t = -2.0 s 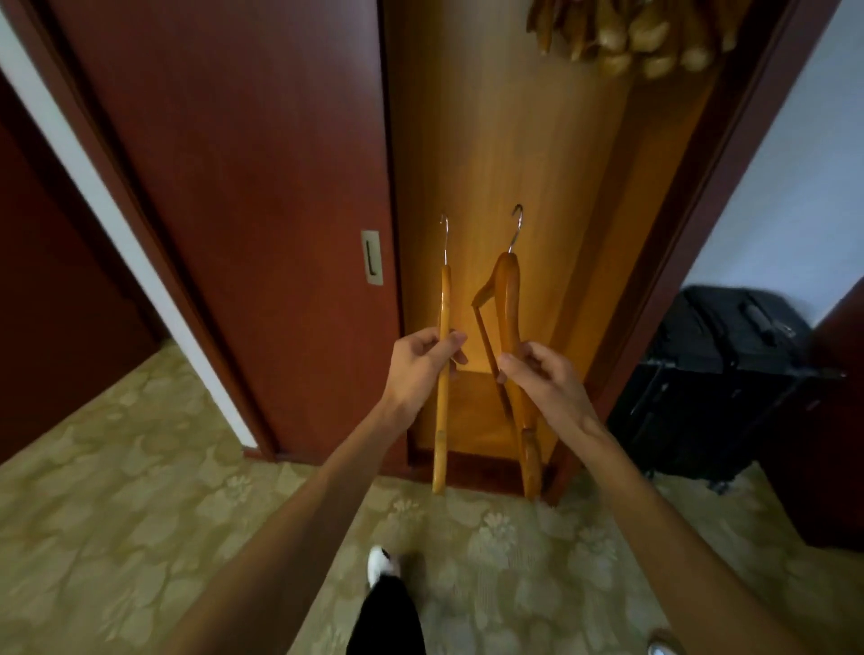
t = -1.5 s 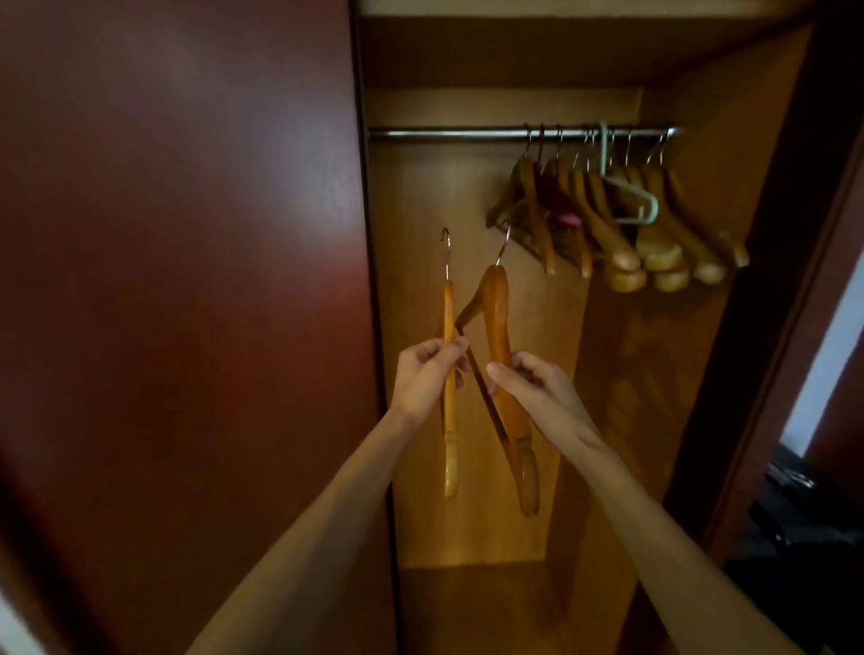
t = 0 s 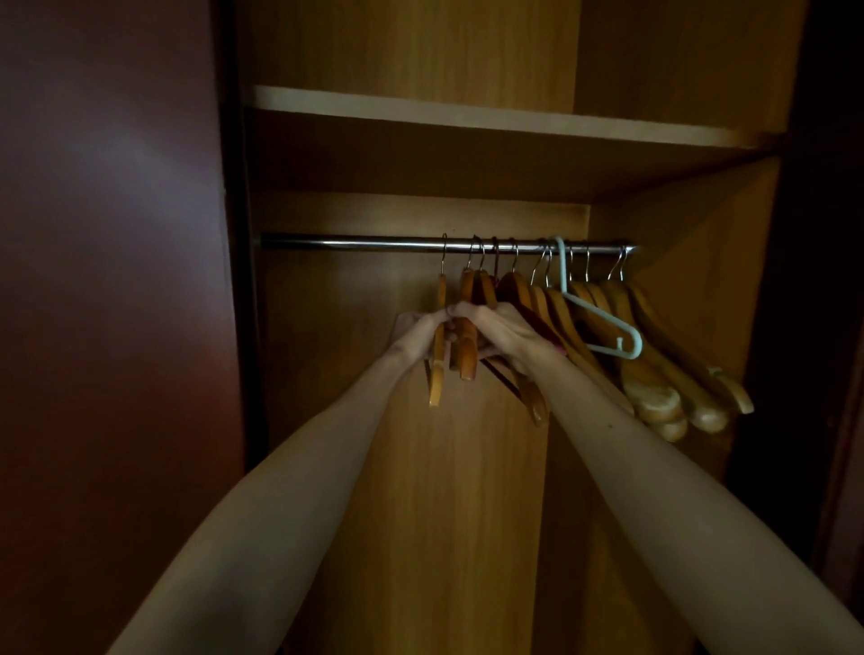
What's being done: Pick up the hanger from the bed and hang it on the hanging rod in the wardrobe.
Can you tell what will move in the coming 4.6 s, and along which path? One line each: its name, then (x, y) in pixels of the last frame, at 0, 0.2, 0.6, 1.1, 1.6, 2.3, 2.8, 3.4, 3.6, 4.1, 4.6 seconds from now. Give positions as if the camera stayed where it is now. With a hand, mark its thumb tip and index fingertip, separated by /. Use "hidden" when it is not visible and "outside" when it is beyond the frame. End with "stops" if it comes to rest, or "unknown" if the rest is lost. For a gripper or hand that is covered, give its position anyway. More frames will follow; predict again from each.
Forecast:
light wooden hanger: (439, 331) (445, 334) (457, 342) (470, 350) hidden hidden hidden hidden hidden hidden hidden
darker brown wooden hanger: (466, 324) (472, 328) (476, 339) (491, 347) hidden hidden hidden hidden hidden hidden hidden
left hand: (455, 308)/(456, 335) (464, 312)/(464, 337) (457, 324)/(462, 356) (488, 547)/(491, 558) outside outside unknown
right hand: (451, 308)/(452, 330) (459, 312)/(463, 330) (474, 352)/(480, 375) (531, 582)/(532, 587) outside outside unknown

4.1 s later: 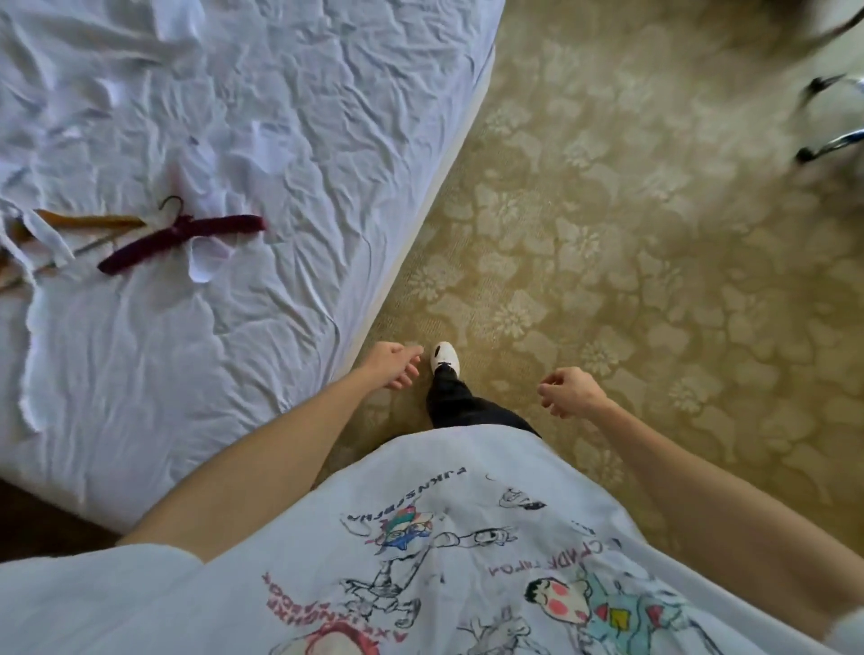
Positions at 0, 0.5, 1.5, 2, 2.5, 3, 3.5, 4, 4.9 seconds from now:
honey-colored wooden hanger: (47, 236) (47, 236) (47, 236) (47, 236) (32, 243) (21, 221) (91, 182) (149, 221) outside
dark red padded hanger: (181, 232) (181, 232) (181, 232) (181, 232) (175, 231) (107, 136) (86, 92) (72, 146) outside
left hand: (420, 346)/(417, 365) (328, 273)/(334, 290) (181, 204)/(194, 206) (104, 212)/(114, 219) (82, 221)/(94, 232) outside/(30, 200) (62, 142)/(91, 144) (113, 170)/(136, 168) outside
right hand: (544, 387)/(544, 394) (392, 222)/(394, 230) (229, 147)/(232, 154) (196, 216)/(191, 213) (207, 225)/(205, 223) (140, 146)/(135, 137) (107, 97)/(129, 111) (114, 126)/(115, 141) outside

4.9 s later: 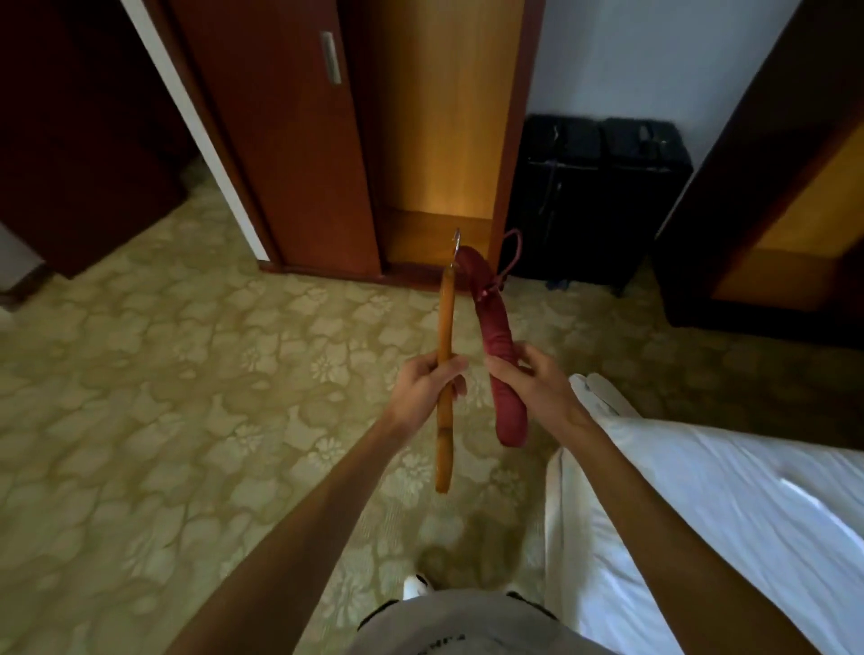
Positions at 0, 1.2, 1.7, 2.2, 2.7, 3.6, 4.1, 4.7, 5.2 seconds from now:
honey-colored wooden hanger: (445, 365) (361, 73) outside outside outside outside outside hidden hidden
dark red padded hanger: (495, 331) (389, 68) outside outside outside outside outside hidden hidden
left hand: (463, 360)/(466, 377) (369, 64)/(374, 80) outside outside outside outside outside (459, 115)/(459, 117) (464, 184)/(459, 185)
right hand: (484, 359)/(491, 358) (383, 73)/(388, 84) outside outside outside outside outside (467, 118)/(464, 125) (459, 202)/(455, 205)

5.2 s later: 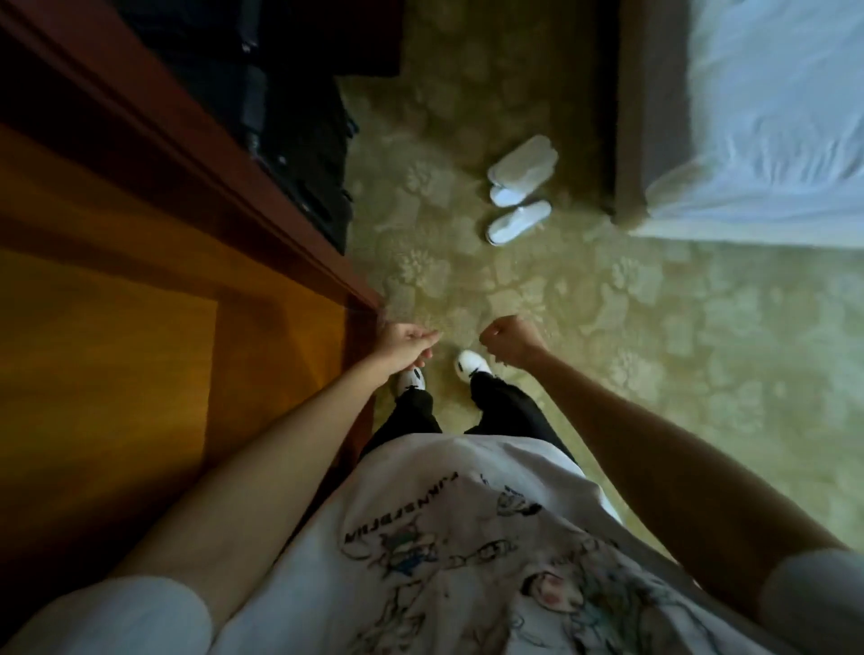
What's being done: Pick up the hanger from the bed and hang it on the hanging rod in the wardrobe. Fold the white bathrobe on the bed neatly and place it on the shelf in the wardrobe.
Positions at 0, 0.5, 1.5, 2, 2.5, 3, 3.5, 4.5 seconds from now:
left hand: (438, 335)/(431, 347) (573, 400)/(559, 403) outside outside outside outside outside outside
right hand: (491, 340)/(486, 349) (604, 490)/(592, 493) outside outside outside outside outside outside

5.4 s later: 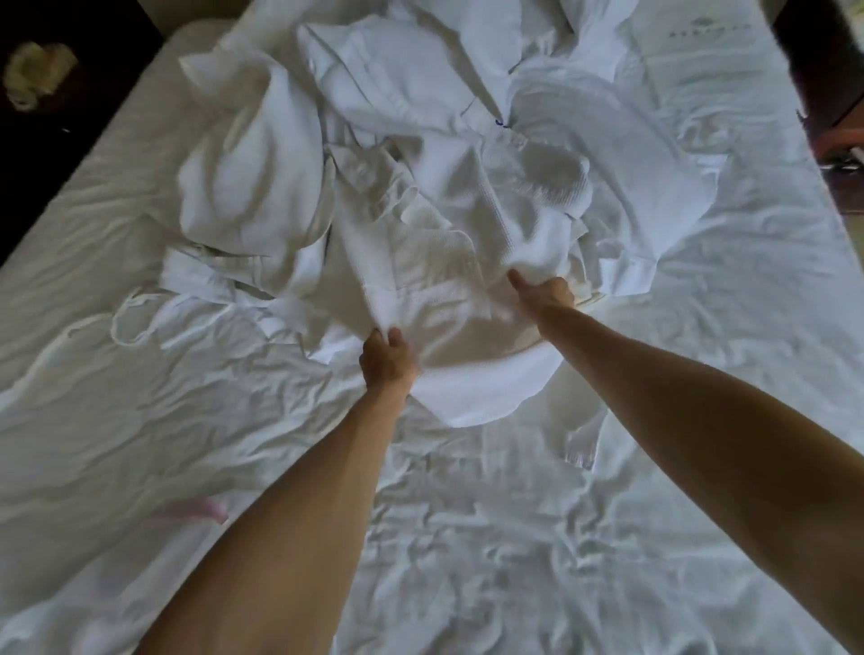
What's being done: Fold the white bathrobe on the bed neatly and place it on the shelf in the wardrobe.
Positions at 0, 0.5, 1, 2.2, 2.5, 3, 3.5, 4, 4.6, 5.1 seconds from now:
white bathrobe: (452, 277) (483, 228) outside outside outside outside outside outside outside hidden
left hand: (390, 329)/(396, 339) (382, 249)/(389, 267) outside outside (526, 654)/(534, 650) outside outside/(603, 645) outside/(807, 651) outside/(738, 603) unknown
right hand: (511, 271)/(548, 288) (690, 179)/(631, 222) unknown

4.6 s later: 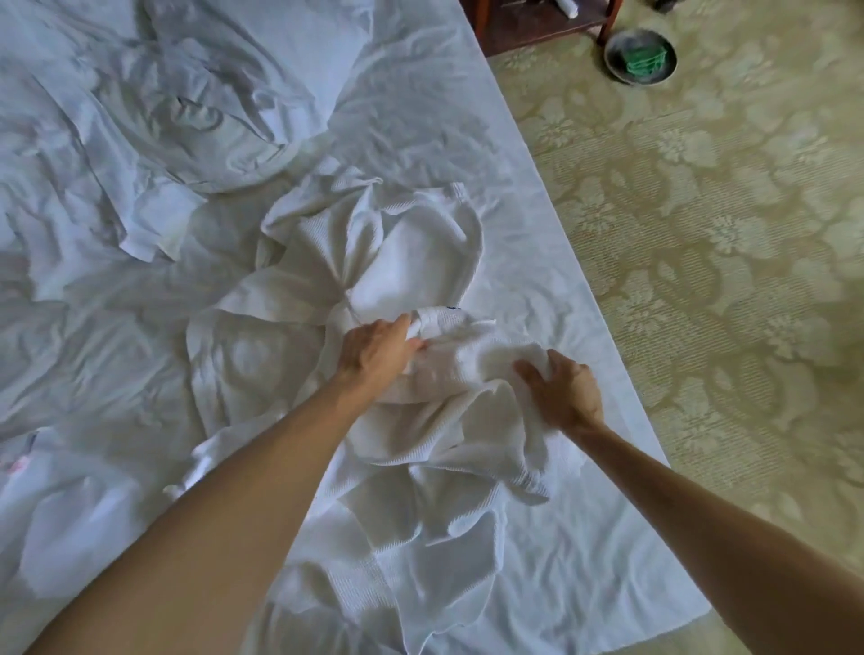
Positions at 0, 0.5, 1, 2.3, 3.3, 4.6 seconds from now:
white bathrobe: (385, 385) outside hidden (368, 318) (337, 310) (321, 273)

